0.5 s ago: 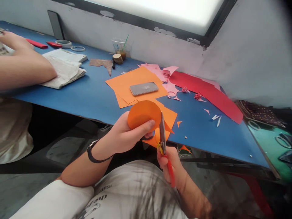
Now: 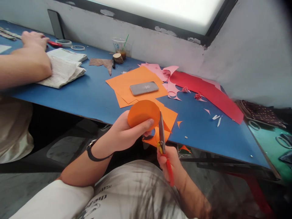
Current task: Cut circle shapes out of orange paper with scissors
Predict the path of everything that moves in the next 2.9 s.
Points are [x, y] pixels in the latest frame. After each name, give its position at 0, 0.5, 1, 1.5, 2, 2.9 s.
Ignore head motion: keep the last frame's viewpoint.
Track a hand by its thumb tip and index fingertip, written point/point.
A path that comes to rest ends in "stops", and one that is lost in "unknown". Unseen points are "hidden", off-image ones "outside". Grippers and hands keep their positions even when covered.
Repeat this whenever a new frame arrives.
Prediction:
red and yellow handled scissors: [163, 148] [164, 142] [173, 140] [194, 119] [196, 121] [196, 121]
orange paper circle: [144, 115] [147, 119] [150, 128] [149, 127] [143, 118] [128, 106]
orange paper offcut with jagged edges: [168, 120] [162, 126] [162, 126] [162, 126] [162, 126] [155, 117]
left hand: [157, 119]/[151, 131] [156, 126]/[147, 133] [155, 132]/[149, 138] [156, 133]/[147, 138] [151, 123]/[148, 125] [137, 104]/[135, 111]
right hand: [158, 157]/[163, 161] [158, 149]/[162, 156] [167, 148]/[165, 154] [190, 123]/[196, 127] [160, 145]/[165, 127] [165, 117]/[159, 118]

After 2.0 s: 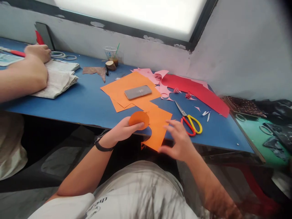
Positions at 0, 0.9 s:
orange paper circle: [139, 120] [124, 109]
orange paper offcut with jagged edges: [156, 126] [150, 117]
left hand: [147, 123]/[145, 126] [133, 108]/[132, 113]
right hand: [158, 143]/[160, 126] [160, 117]/[154, 118]

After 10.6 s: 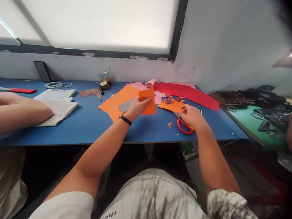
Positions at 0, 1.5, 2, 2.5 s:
red and yellow handled scissors: [182, 122] [170, 119] [168, 122] [168, 122]
small rectangular orange paper piece: [147, 101] [150, 106] [148, 116] [148, 115]
left hand: [154, 98]/[150, 101] [155, 101]/[154, 102] [152, 107]/[151, 107] [154, 112]/[149, 108]
right hand: [176, 112]/[178, 112] [167, 123]/[175, 123] unknown

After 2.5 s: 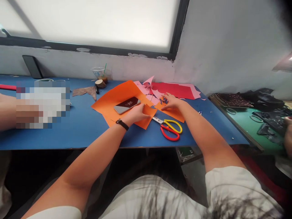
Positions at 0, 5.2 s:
small rectangular orange paper piece: [146, 117] [138, 135]
left hand: [152, 114]/[146, 110] [150, 105]/[150, 105]
right hand: [162, 109]/[161, 95] [169, 114]/[165, 111]

